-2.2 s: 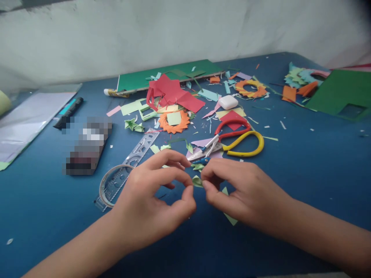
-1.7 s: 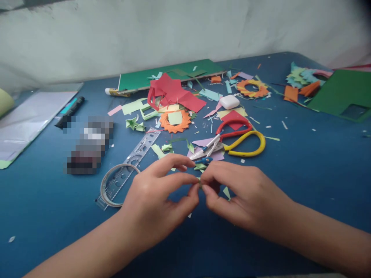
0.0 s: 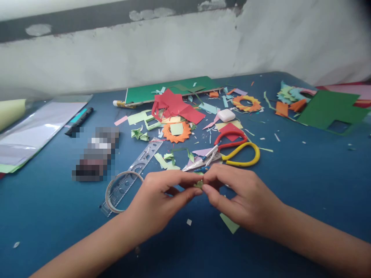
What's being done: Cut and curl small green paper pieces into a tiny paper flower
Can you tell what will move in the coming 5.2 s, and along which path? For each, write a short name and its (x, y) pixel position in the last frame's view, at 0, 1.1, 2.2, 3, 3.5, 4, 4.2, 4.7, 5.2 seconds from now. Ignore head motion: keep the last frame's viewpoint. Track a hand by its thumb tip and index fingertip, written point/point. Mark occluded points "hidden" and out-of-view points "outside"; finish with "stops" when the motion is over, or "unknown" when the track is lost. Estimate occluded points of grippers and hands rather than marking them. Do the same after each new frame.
folded green paper petal cluster: (199, 183) (176, 160) (189, 173) (199, 179) (201, 182) (203, 185) (202, 185) (201, 184) (199, 184)
left hand: (198, 190)/(209, 182) (175, 162)/(176, 162) (188, 176)/(186, 177) (199, 182)/(197, 181) (202, 187)/(201, 186) (200, 189)/(204, 193) (199, 189)/(208, 188) (194, 190)/(215, 194) (201, 192)/(206, 181)
right hand: (208, 184)/(208, 194) (209, 183)/(201, 183) (209, 196)/(202, 200) (208, 185)/(211, 189) (205, 185)/(208, 188) (206, 188)/(209, 191) (203, 189)/(206, 187) (200, 194)/(205, 180) (197, 186)/(205, 183)

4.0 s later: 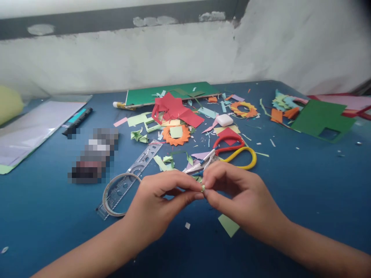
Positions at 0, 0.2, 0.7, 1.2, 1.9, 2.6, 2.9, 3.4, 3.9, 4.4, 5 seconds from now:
red and yellow scissors: (223, 154) (223, 154) (223, 154) (223, 154) (223, 154) (223, 154) (223, 154) (217, 156) (222, 157) (244, 125) (238, 156)
thin roll of tape: (123, 194) (123, 194) (123, 194) (123, 194) (123, 194) (123, 194) (123, 194) (126, 194) (146, 188) (173, 178) (171, 173)
folded green paper petal cluster: (203, 188) (202, 188) (201, 187) (199, 186) (198, 182) (182, 177) (184, 191) stops
left hand: (200, 192)/(204, 196) (199, 192)/(208, 191) (194, 193)/(215, 197) (201, 195)/(207, 184) (198, 191)/(204, 180) (179, 177)/(188, 177) (177, 173)/(187, 171) (135, 210)/(142, 178) (149, 201)/(160, 182) (179, 193)/(183, 165) (178, 183)/(176, 154)
right hand: (206, 191)/(209, 194) (203, 192)/(207, 190) (200, 197)/(204, 183) (198, 189)/(205, 186) (198, 188)/(204, 186) (217, 159)/(215, 161) (216, 167)/(212, 161) (225, 165)/(221, 155) (230, 157)/(226, 153) (249, 131)/(246, 116) (231, 168)/(232, 157)

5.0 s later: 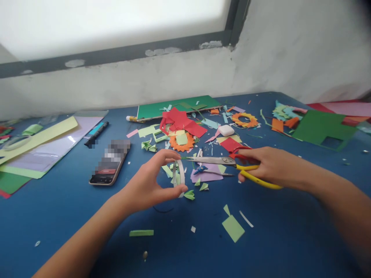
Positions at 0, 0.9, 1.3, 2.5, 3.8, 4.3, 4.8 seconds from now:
red and yellow scissors: (239, 164) hidden hidden (233, 158) stops
thin roll of tape: (179, 178) (182, 184) (173, 185) (160, 183) stops
folded green paper petal cluster: (190, 195) (190, 195) (190, 195) hidden (200, 188) (202, 189) (202, 192)
left hand: (184, 187)/(182, 161) (187, 197)/(188, 170) (180, 194)/(184, 170) (198, 188)/(204, 183) (202, 193)/(201, 187) (204, 197)/(205, 192) (205, 199)/(210, 195)

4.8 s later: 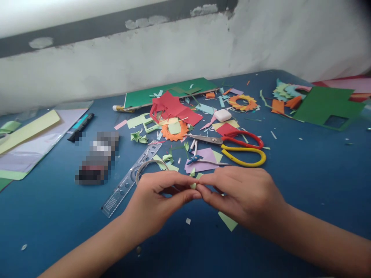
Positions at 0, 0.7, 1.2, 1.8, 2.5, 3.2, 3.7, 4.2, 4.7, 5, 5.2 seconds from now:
red and yellow scissors: (230, 144) (230, 144) (229, 144) (236, 125) (236, 160) (238, 163) (238, 165) (244, 162) (238, 165) stops
folded green paper petal cluster: (194, 185) (191, 181) (184, 179) (182, 179) (179, 183) (183, 193) (185, 198) (186, 196) (189, 200) (187, 198) (185, 194)
left hand: (197, 192)/(203, 188) (189, 185)/(190, 184) (173, 183)/(181, 183) (171, 183)/(176, 191) (162, 192)/(165, 201) (168, 198)/(171, 213) (171, 204)/(173, 218) (165, 202)/(173, 210) (170, 207)/(173, 218) (166, 204)/(173, 213) (165, 201)/(173, 209)
right hand: (202, 187)/(200, 189) (222, 150)/(222, 149) (232, 150)/(231, 137) (234, 139)/(241, 122) (236, 150)/(250, 151) (237, 149)/(252, 156) (237, 149)/(250, 157) (235, 149)/(259, 152) (229, 154)/(248, 156) (228, 155)/(249, 157) (229, 153)/(249, 155)

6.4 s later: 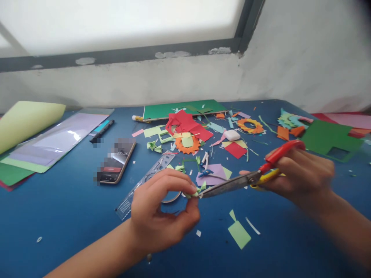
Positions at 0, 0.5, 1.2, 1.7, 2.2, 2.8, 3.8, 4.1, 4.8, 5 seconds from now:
red and yellow scissors: (258, 175) (244, 167) (236, 164) (231, 166) (231, 166) (232, 157) (239, 160) stops
folded green paper petal cluster: (197, 192) (187, 182) (187, 182) (187, 182) (187, 182) (187, 182) hidden hidden hidden hidden
left hand: (192, 197)/(200, 200) (189, 182)/(199, 170) (184, 166)/(185, 169) (184, 169)/(187, 168) (179, 165)/(182, 171) (171, 164)/(179, 166) (177, 172)/(180, 172) (177, 170)/(181, 174) (178, 167)/(186, 171) (179, 169)/(187, 173)
right hand: (245, 166)/(272, 172) (247, 160)/(255, 161) (242, 161)/(244, 153) (239, 166)/(239, 159) (238, 168)/(237, 157) (229, 165)/(227, 160) (206, 192)/(198, 187) (215, 189)/(207, 184) (216, 192)/(207, 186) (215, 192)/(206, 186)

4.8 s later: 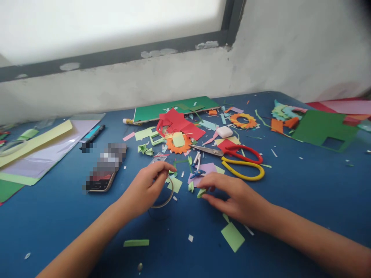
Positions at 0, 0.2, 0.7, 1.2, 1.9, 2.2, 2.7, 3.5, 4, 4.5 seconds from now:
left hand: (166, 171)/(176, 174) (167, 173)/(177, 176) (171, 174)/(177, 176) (177, 176)/(178, 173) (174, 179)/(180, 176) (172, 178)/(177, 176) (171, 179)/(183, 181) (171, 189)/(181, 184) (167, 202)/(182, 187) (172, 198)/(183, 185)

